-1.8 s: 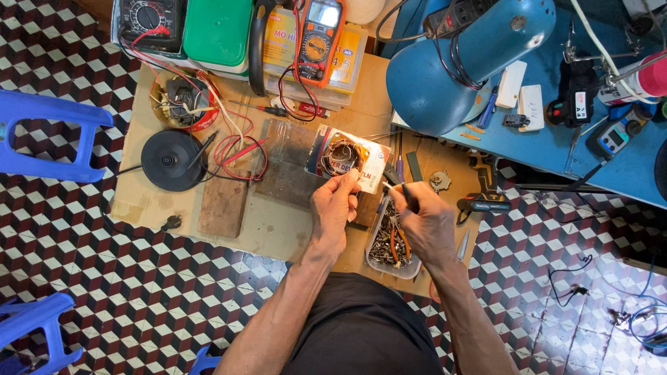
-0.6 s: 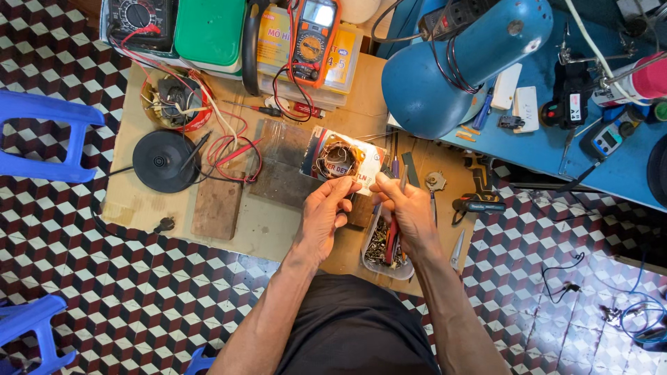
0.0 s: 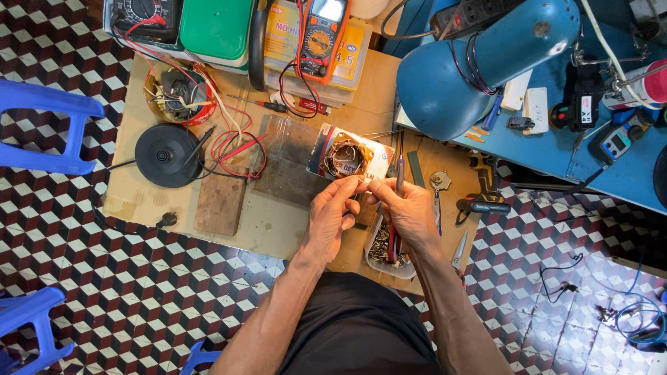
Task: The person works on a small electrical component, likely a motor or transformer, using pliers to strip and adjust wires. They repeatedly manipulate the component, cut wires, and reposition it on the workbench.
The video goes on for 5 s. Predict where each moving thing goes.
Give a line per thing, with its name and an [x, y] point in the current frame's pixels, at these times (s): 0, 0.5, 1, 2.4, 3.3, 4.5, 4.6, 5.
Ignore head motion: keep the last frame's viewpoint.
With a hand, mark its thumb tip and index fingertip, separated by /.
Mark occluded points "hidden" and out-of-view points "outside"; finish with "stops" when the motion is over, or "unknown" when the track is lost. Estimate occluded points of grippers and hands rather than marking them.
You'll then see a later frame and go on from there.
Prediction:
red-handled pliers: [397, 203] [397, 198] [396, 183] [396, 188] [398, 191] [468, 175] [472, 169] [464, 195]
right hand: [377, 183]/[371, 189] [378, 178]/[373, 183] [377, 156]/[376, 161] [378, 170]/[375, 169] [380, 170]/[377, 169] [477, 145]/[475, 147] [478, 138]/[478, 142] [467, 165]/[463, 169]

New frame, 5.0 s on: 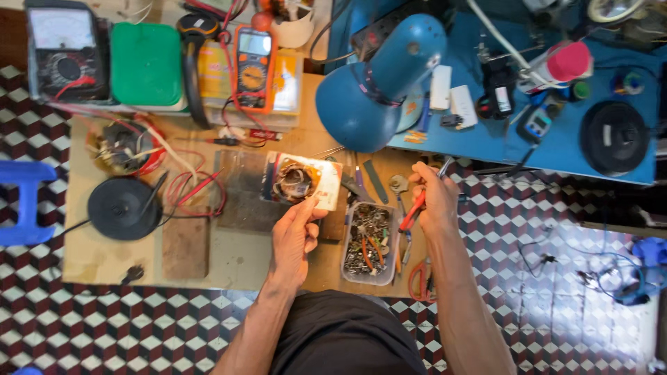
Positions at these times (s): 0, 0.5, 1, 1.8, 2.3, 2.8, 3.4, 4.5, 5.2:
red-handled pliers: [426, 194] [363, 204] [357, 205] [357, 204] [357, 204] [360, 204] [359, 203] [360, 202] [384, 205]
copper-wound motor stator with lead wires: [296, 180] [310, 181] stops
left hand: [311, 204]/[320, 205] [323, 206]/[327, 207] [324, 206]/[330, 207] [325, 207]/[330, 206] [323, 207]/[329, 207] [320, 202]/[328, 206] stops
right hand: [422, 166]/[420, 171] [342, 185]/[339, 189] [337, 185]/[336, 189] [338, 183]/[336, 190] [338, 185]/[337, 193] [342, 182]/[339, 188] [340, 182]/[338, 189] [345, 180]/[343, 186] [374, 178]/[367, 178]

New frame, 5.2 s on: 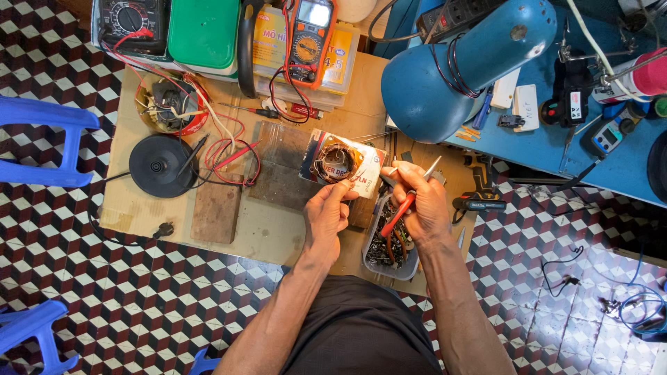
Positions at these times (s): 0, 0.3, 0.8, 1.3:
red-handled pliers: [412, 196] [399, 196] [385, 194] [386, 194]
right hand: [405, 167]/[398, 166] [387, 170]/[380, 169] [367, 173]/[366, 175] [370, 172]/[368, 174]

